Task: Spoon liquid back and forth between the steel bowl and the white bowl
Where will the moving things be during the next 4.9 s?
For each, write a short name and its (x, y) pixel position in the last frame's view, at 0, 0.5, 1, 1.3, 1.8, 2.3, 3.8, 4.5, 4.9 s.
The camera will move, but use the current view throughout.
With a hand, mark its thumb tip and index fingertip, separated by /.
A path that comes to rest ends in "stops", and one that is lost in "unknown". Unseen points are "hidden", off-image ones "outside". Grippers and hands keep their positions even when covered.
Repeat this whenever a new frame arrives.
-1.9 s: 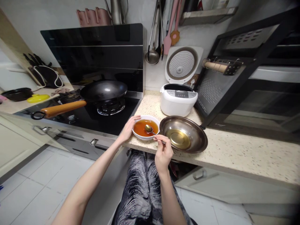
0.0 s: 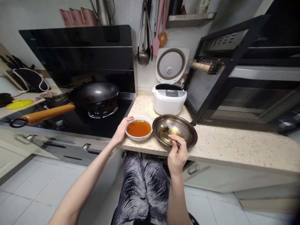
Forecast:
metal spoon: (170, 134) (170, 134) (159, 134) (146, 133) (144, 134) (149, 133) (164, 135) (153, 133) (146, 134)
right hand: (174, 141)/(171, 138) (173, 142)/(168, 140) (167, 143)/(164, 142) (150, 140)/(146, 140) (151, 139)/(147, 139) (158, 140)/(155, 139) (169, 144)/(162, 141) (159, 143)/(156, 142) (151, 140)/(147, 139)

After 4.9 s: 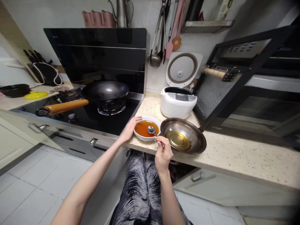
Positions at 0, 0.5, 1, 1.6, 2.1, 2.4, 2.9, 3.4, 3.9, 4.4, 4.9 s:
metal spoon: (155, 135) (153, 134) (157, 134) (171, 135) (176, 137) (176, 138) (173, 138) (167, 137) (155, 135) stops
right hand: (160, 142)/(156, 140) (160, 141)/(156, 140) (166, 143)/(163, 142) (179, 145)/(176, 144) (182, 146)/(180, 144) (179, 145)/(177, 143) (177, 147)/(170, 143) (173, 147)/(171, 145) (159, 142)/(156, 141) (159, 142)/(154, 140) (162, 142)/(159, 141)

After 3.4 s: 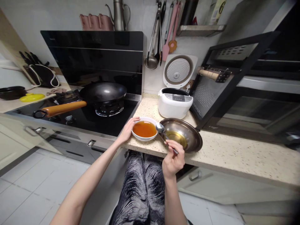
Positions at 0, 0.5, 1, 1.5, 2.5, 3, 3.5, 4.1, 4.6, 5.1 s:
metal spoon: (165, 136) (153, 135) (152, 135) (153, 135) (173, 135) (171, 137) (171, 137) (152, 135) (151, 135) (154, 134)
right hand: (170, 147)/(168, 145) (157, 142)/(154, 141) (156, 141)/(152, 140) (160, 142)/(157, 141) (178, 145)/(177, 143) (174, 145)/(169, 142) (174, 145)/(171, 143) (155, 141)/(152, 140) (155, 140)/(152, 140) (160, 142)/(157, 141)

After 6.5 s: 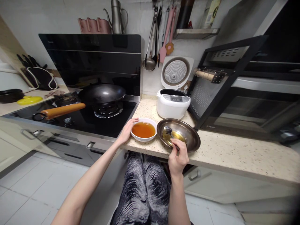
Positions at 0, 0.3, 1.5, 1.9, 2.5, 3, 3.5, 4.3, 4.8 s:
metal spoon: (172, 137) (170, 137) (150, 136) (151, 135) (156, 135) (169, 135) (170, 136) (163, 136) (152, 136)
right hand: (174, 144)/(171, 141) (173, 146)/(166, 142) (154, 142)/(151, 141) (156, 142)/(152, 141) (162, 143)/(160, 142) (174, 144)/(172, 143) (172, 144)/(170, 141) (167, 145)/(164, 143) (155, 142)/(151, 141)

